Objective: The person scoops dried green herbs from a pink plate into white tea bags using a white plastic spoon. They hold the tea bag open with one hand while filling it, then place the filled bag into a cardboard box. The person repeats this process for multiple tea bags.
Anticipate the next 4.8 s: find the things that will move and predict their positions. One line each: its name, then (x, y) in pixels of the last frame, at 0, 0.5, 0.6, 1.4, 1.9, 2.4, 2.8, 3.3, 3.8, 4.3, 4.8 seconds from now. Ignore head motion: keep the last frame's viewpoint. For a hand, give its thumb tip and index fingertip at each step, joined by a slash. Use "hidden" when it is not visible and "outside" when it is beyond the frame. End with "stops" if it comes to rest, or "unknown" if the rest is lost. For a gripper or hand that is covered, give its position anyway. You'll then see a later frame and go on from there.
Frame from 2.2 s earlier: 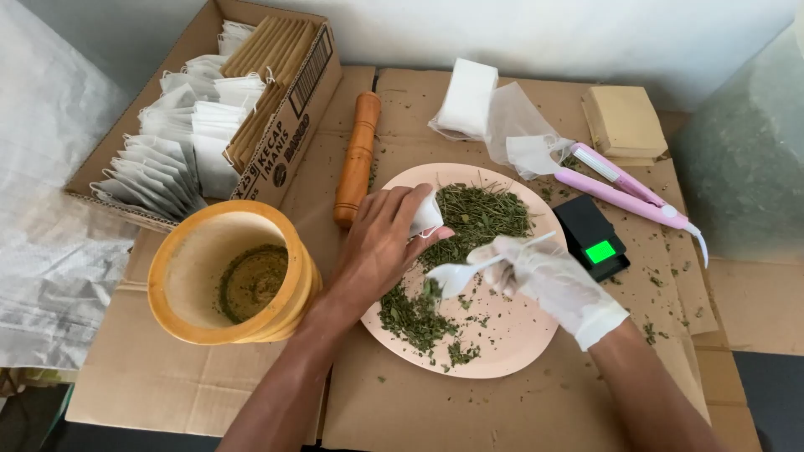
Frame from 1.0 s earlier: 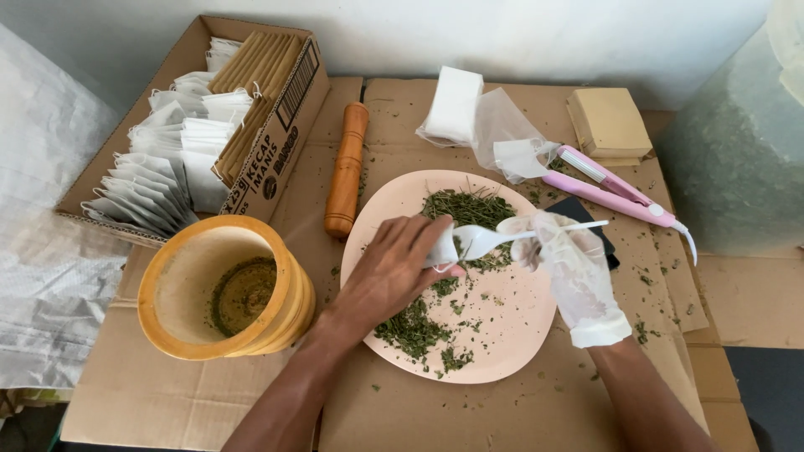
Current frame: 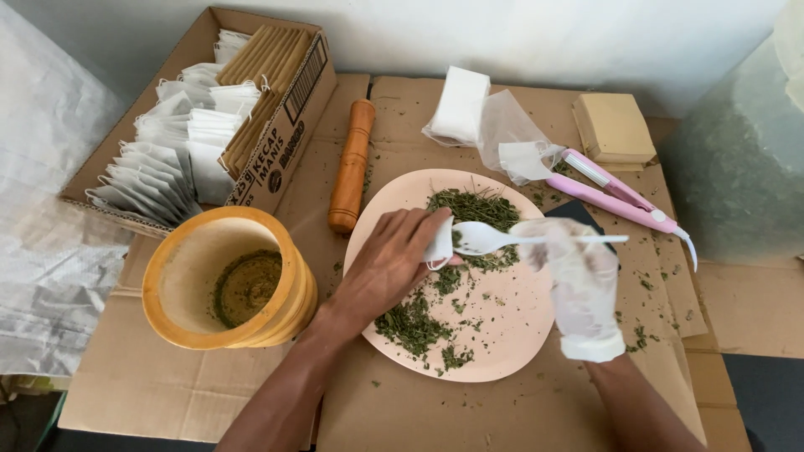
white plastic spoon: (518, 239) (489, 268) (491, 263) (496, 263) (457, 288) (441, 303) (463, 287) (498, 248) (487, 279) (478, 295) (525, 243)
white tea bag with string: (438, 241) (425, 230) (425, 231) (427, 231) (426, 230) (423, 229) (423, 229) (419, 230) (418, 242) (419, 245) (430, 253)
left hand: (437, 258)/(450, 211) (429, 249)/(433, 200) (433, 250)/(433, 202) (440, 252)/(434, 201) (434, 250)/(431, 202) (431, 249)/(428, 201) (433, 250)/(428, 201) (431, 250)/(425, 203) (434, 261)/(424, 213) (430, 267)/(426, 212) (450, 287)/(439, 220)
right hand: (553, 225)/(520, 228) (504, 248)/(492, 262) (510, 243)/(494, 256) (509, 240)/(494, 255) (476, 276)/(460, 282) (454, 296)/(441, 297) (465, 267)/(460, 271) (519, 237)/(519, 229) (508, 262)/(506, 260) (492, 270)/(493, 279) (549, 229)/(546, 229)

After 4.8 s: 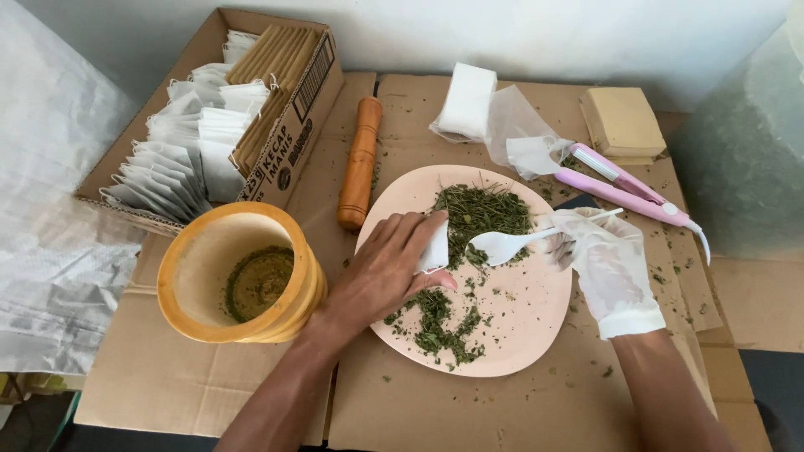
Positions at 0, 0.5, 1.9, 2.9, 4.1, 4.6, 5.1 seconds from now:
white plastic spoon: (530, 237) (523, 236) (485, 279) (511, 225) (474, 279) (486, 281) (491, 262)
white tea bag with string: (435, 247) (447, 253) (424, 241) (427, 241) (421, 232) stops
left hand: (455, 282)/(444, 214) (463, 282)/(458, 223) (443, 260)/(433, 209) stops
right hand: (555, 222)/(551, 223) (552, 222)/(545, 221) (506, 264)/(500, 266) (522, 204)/(528, 205) (490, 244)/(485, 255) (495, 248)/(495, 254) (505, 233)/(503, 238)

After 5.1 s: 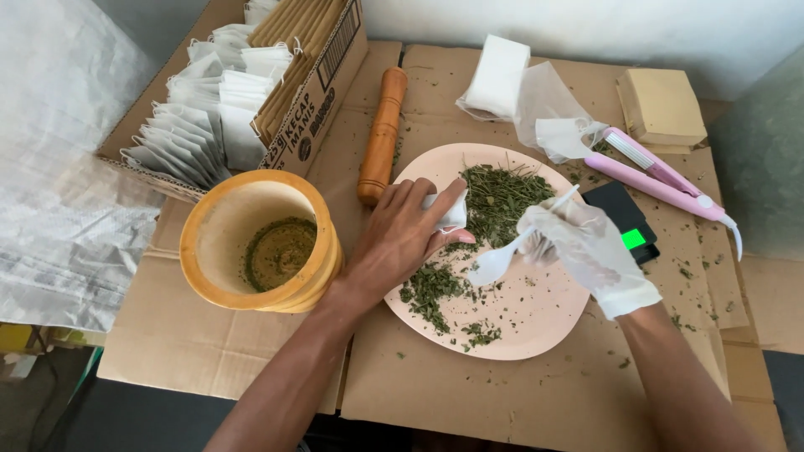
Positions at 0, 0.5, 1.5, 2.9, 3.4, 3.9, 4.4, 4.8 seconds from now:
white plastic spoon: (515, 244) (465, 248) (503, 201) (487, 235) (498, 230) (515, 203) (520, 217) (514, 224)
white tea bag with string: (450, 211) (449, 207) (455, 216) (426, 195) stops
left hand: (466, 236)/(459, 185) (465, 234)/(451, 178) (471, 245)/(456, 188) (451, 212)/(424, 169) stops
right hand: (533, 214)/(529, 219) (479, 228)/(474, 233) (525, 189)/(505, 188) (512, 218)/(496, 226) (517, 211)/(505, 224) (538, 189)/(530, 188) (539, 187)/(531, 212) (532, 212)/(522, 221)

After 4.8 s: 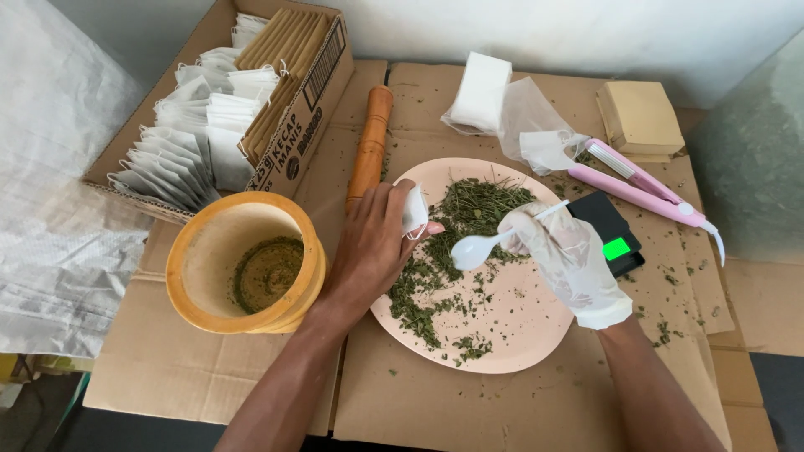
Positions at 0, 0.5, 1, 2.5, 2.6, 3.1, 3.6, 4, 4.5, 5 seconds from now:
white plastic spoon: (500, 237) (526, 225) (516, 234) (496, 222) (496, 222) (498, 222) (480, 232) (476, 234) (538, 223) (533, 233)
right hand: (517, 225)/(508, 234) (559, 215)/(544, 211) (534, 214)/(526, 225) (515, 228)/(506, 222) (514, 225)/(500, 221) (515, 229)/(504, 223) (495, 239)/(479, 231) (492, 238)/(477, 234) (557, 202)/(545, 207) (549, 214)/(541, 223)

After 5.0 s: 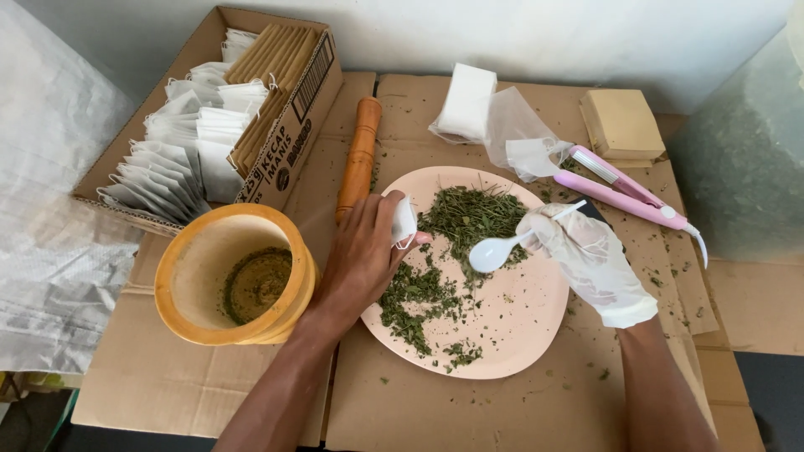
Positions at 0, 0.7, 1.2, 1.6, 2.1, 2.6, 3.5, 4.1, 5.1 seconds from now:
white plastic spoon: (518, 239) (515, 238) (531, 237) (538, 234) (533, 238) (537, 230) (511, 248) (532, 235) (509, 242)
right hand: (532, 219)/(526, 229) (532, 217)/(522, 234) (549, 214)/(540, 226) (566, 215)/(547, 223) (552, 214)/(543, 223) (561, 203)/(548, 216) (529, 226)/(516, 233) (551, 212)/(543, 220) (521, 223)/(515, 233)

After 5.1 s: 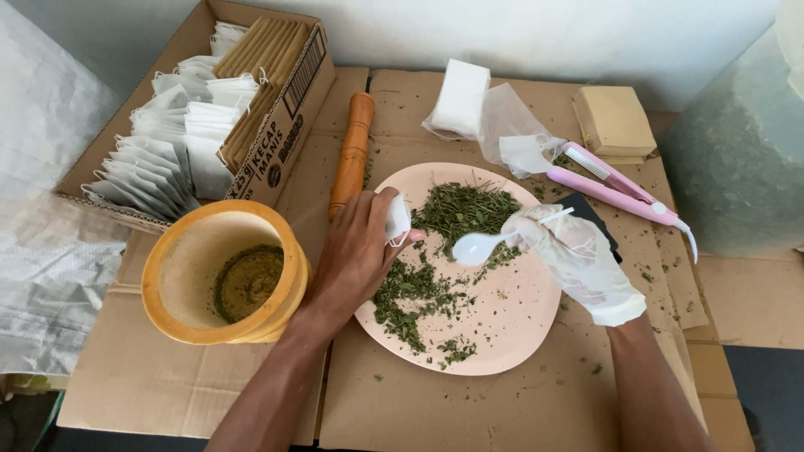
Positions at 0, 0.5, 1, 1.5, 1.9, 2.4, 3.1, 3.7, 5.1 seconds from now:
white plastic spoon: (504, 237) (509, 226) (500, 224) (475, 239) (452, 235) (445, 259) (513, 247) (502, 252) (492, 221)
white tea bag with string: (397, 217) (397, 217) (396, 217) (397, 217) (384, 207) (385, 209) (387, 212) (394, 217) (420, 240)
left hand: (421, 233)/(394, 193) (421, 233)/(395, 194) (421, 234)/(394, 193) (423, 234)/(393, 193) (411, 219)/(375, 186) (411, 221)/(377, 185) (414, 222)/(380, 186) (422, 235)/(394, 189) (441, 264)/(424, 216)
right hand: (515, 218)/(509, 229) (517, 211)/(512, 218) (515, 211)/(506, 220) (496, 240)/(480, 237) (473, 241)/(458, 232) (470, 254)/(446, 255) (535, 230)/(521, 232) (524, 221)/(508, 228) (527, 200)/(512, 206)

